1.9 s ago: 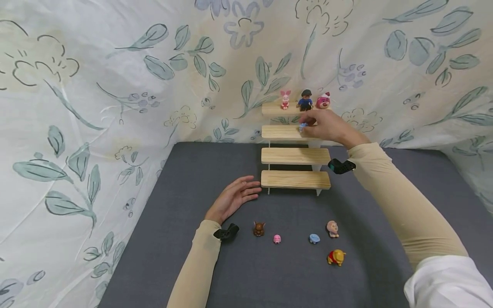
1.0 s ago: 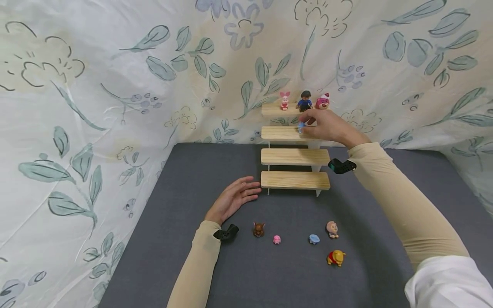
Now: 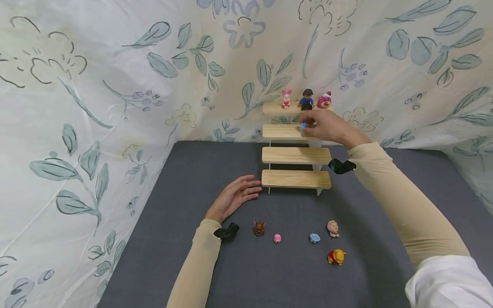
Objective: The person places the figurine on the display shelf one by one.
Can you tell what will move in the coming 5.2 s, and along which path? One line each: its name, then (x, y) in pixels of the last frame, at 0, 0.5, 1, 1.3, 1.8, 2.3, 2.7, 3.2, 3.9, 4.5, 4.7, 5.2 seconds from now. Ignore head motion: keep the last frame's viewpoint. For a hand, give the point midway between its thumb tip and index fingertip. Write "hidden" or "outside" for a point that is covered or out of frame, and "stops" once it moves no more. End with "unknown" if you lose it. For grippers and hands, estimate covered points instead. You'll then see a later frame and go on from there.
right hand: (303, 127) (303, 127) (303, 127) (305, 124) (308, 116) (304, 132) (299, 149) (294, 170) (283, 206) (267, 219) (261, 222) (256, 234)

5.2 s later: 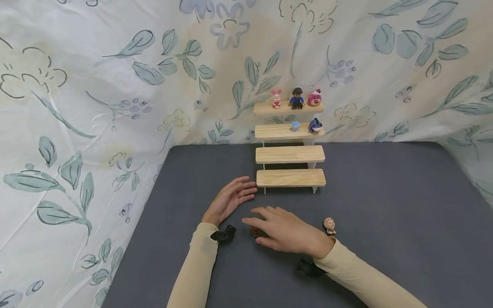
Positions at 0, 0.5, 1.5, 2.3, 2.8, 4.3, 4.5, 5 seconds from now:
brown reindeer figurine: (256, 231) (253, 226) hidden (260, 228) (263, 224) (284, 185) (287, 176) (284, 137)
right hand: (251, 234) (255, 240) (258, 240) (258, 235) (260, 228) (279, 185) (282, 176) (282, 137)

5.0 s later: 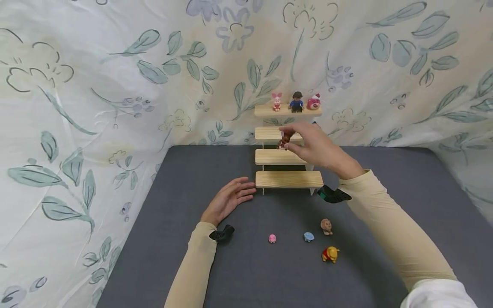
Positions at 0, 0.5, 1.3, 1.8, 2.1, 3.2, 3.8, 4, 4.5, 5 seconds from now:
brown reindeer figurine: (285, 139) (281, 121) (280, 120) (278, 123) (277, 124) (277, 128) stops
right hand: (283, 139) (280, 119) (278, 117) (276, 120) (275, 123) (274, 126) (276, 117) (276, 123) (283, 155) (284, 183)

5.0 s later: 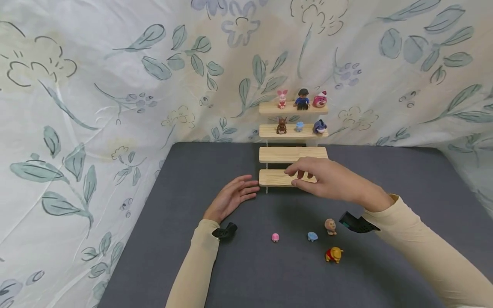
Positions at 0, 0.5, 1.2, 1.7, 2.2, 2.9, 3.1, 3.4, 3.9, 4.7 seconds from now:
small light blue figurine: (312, 236) (312, 236) (312, 236) (312, 236) (311, 232) (310, 225) (310, 223) (309, 220) (308, 218) (304, 212)
right hand: (291, 181) (299, 205) (303, 230) (307, 240) (307, 238) (306, 228) (304, 225) (305, 227) (304, 222) (301, 218)

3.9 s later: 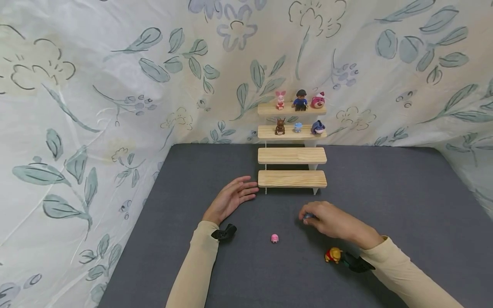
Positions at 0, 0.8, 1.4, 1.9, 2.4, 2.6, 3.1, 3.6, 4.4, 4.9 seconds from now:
small light blue figurine: (307, 217) (303, 212) (307, 195) (316, 180) (320, 168) (321, 164) (326, 155) (326, 153) (325, 150) (322, 149)
right hand: (304, 221) (300, 217) (306, 198) (316, 178) (321, 166) (323, 162) (326, 152) (325, 147) (324, 147) (319, 150)

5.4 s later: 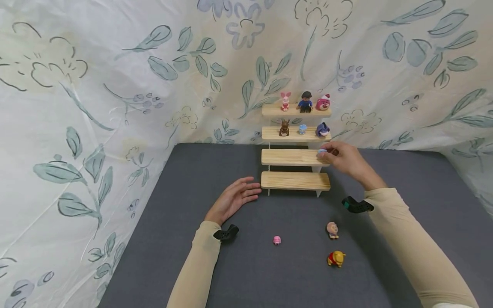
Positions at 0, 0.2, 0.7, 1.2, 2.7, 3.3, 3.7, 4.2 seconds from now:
right hand: (321, 152) (322, 151) (323, 150) (323, 152) (318, 150) (311, 174) (308, 189) (321, 203)

